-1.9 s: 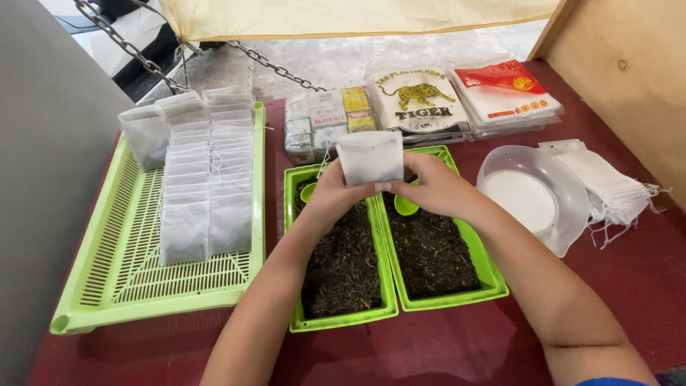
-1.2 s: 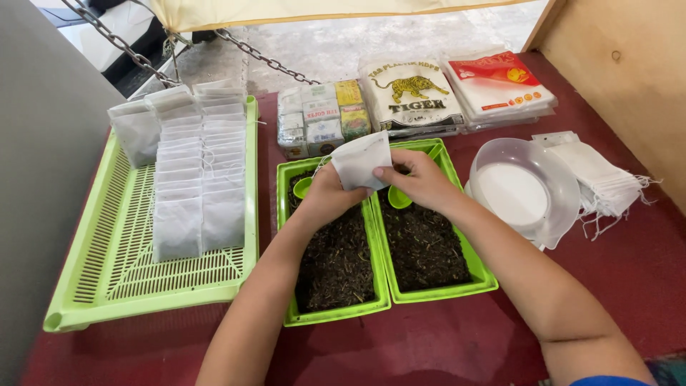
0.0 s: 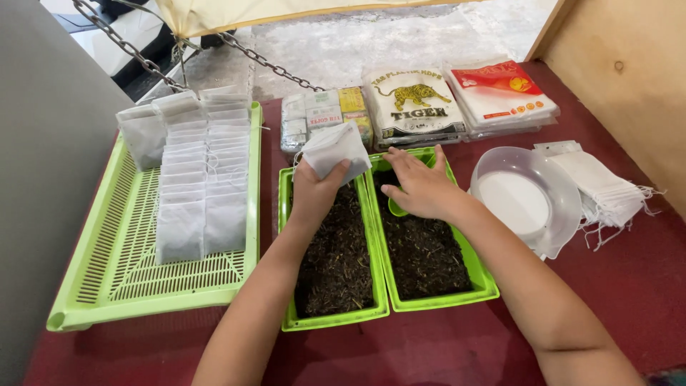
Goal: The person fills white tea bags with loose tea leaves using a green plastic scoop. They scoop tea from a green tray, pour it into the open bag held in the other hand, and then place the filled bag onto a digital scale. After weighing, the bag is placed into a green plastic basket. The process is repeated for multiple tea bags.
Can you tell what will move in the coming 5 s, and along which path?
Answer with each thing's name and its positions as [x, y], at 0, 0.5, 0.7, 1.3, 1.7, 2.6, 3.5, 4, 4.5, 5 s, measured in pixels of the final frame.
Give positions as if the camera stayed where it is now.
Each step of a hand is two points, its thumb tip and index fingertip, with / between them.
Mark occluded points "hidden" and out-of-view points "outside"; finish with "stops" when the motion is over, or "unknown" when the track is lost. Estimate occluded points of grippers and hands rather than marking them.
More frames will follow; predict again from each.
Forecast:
white tea bag with tea leaves: [337, 153] [347, 159] [358, 163] [369, 155] [371, 156] [373, 155] [369, 156] stops
left hand: [350, 161]/[339, 145] [359, 166]/[346, 151] [371, 177]/[358, 159] [376, 186]/[365, 158] [376, 188]/[369, 161] [374, 183]/[365, 174] stops
right hand: [383, 187]/[386, 157] [386, 181]/[385, 159] [376, 192]/[367, 181] [381, 183]/[374, 171] [381, 186]/[374, 174] [382, 179]/[374, 167] [384, 178]/[375, 162] [379, 182]/[370, 171] stops

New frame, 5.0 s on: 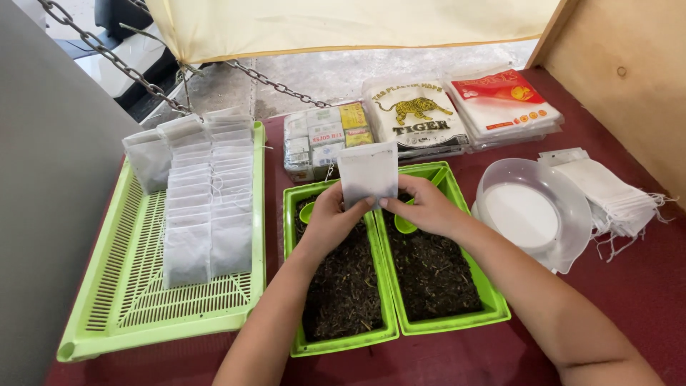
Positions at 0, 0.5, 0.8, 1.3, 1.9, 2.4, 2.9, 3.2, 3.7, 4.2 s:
white tea bag with tea leaves: [369, 175] [369, 175] [370, 173] [368, 171] [369, 172] [370, 173] [368, 197] [369, 196] [377, 185] [369, 174]
left hand: [374, 201]/[369, 189] [375, 198]/[368, 187] [377, 201]/[367, 187] [376, 194]/[368, 186] [376, 196]/[370, 188] [373, 193]/[368, 184] [368, 198]/[364, 193] [369, 197]/[366, 193] [376, 203]/[370, 191] [366, 189]/[362, 185]

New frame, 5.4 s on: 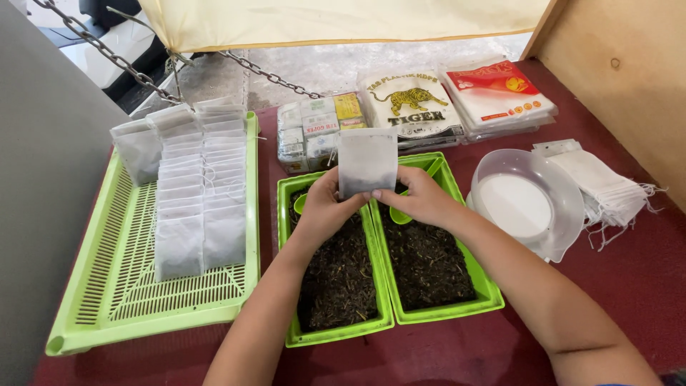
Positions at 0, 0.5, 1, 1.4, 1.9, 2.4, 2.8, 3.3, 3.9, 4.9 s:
white tea bag with tea leaves: [368, 162] [366, 163] [370, 161] [364, 159] [366, 158] [358, 178] [357, 176] [360, 178] [359, 182] [360, 174]
left hand: [372, 196]/[366, 176] [369, 197]/[367, 173] [369, 192]/[365, 167] [369, 194]/[366, 171] [364, 181]/[361, 172] [365, 186]/[364, 182] [364, 188]/[354, 174] stops
right hand: [376, 193]/[367, 184] [377, 192]/[369, 184] [375, 190]/[371, 177] [378, 183]/[374, 173] [379, 182]/[374, 169] [381, 181]/[385, 189] [377, 188]/[383, 186] [377, 192]/[377, 189] [378, 191]/[381, 192] [381, 188]/[382, 184]

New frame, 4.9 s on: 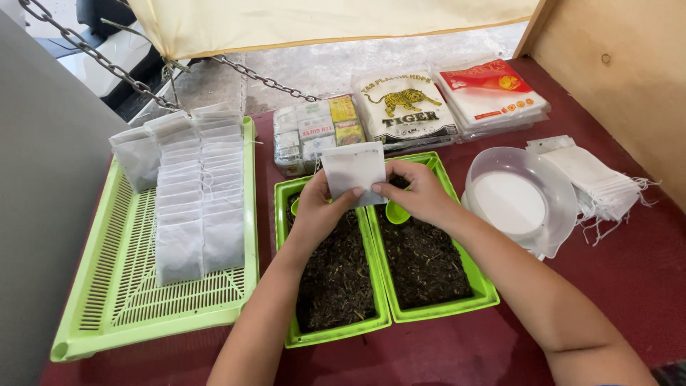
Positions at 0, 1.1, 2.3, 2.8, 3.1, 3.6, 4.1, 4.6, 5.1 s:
white tea bag with tea leaves: [355, 174] [357, 168] [343, 157] [364, 169] [364, 168] [366, 174] [371, 169] [366, 170] [372, 174]
left hand: [361, 190]/[351, 175] [364, 200]/[353, 169] [352, 189]/[345, 166] [359, 200]/[357, 175] [351, 205]/[350, 185] [351, 205]/[350, 189] [353, 205]/[346, 190] [361, 207]/[359, 187] [366, 218]/[377, 209]
right hand: [377, 187]/[377, 183] [372, 197]/[365, 175] [375, 221]/[361, 186] [377, 202]/[365, 192] [376, 201]/[367, 191] [377, 204]/[367, 192] [377, 197]/[370, 188] [375, 204]/[362, 191] [377, 214]/[370, 214]

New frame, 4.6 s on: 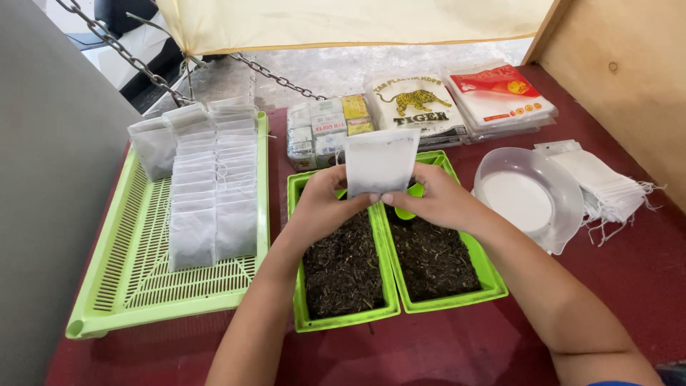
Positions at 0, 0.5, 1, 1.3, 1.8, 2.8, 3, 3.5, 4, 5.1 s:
white tea bag with tea leaves: [381, 162] [387, 165] [394, 168] [394, 164] [399, 148] [385, 146] [388, 150] [384, 169] stops
left hand: [375, 197]/[373, 179] [379, 208]/[390, 200] [389, 204]/[378, 219] [391, 200]/[379, 219] [392, 194]/[381, 182] [384, 189]/[391, 172] [385, 193]/[394, 178] [392, 208]/[406, 185] [388, 210]/[398, 200] [384, 198]/[374, 200]
right hand: [388, 196]/[376, 183] [392, 203]/[384, 203] [390, 200]/[381, 204] [393, 197]/[382, 198] [399, 179]/[408, 167] [394, 186]/[386, 174] [397, 185]/[389, 189] [385, 195]/[402, 215] [393, 200]/[406, 220] [391, 202]/[407, 216]

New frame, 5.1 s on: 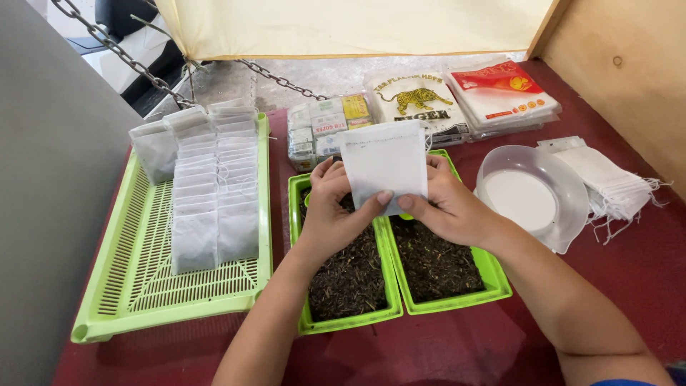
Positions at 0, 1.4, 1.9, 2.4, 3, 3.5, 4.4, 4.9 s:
white tea bag with tea leaves: [385, 167] [447, 188] [542, 166] [530, 179] stops
left hand: [386, 197]/[376, 199] [440, 206]/[443, 191] [513, 185]/[515, 180] [503, 189]/[496, 181] [513, 153]/[509, 148] [516, 147]/[518, 131] [518, 151]/[517, 132] [509, 150]/[512, 134]
right hand: [393, 201]/[410, 215] [477, 194]/[476, 179] [585, 150]/[577, 151] [549, 164]/[545, 162] [549, 158]/[547, 159] [547, 158]/[544, 142] [555, 172]/[563, 124] [557, 166]/[559, 147]

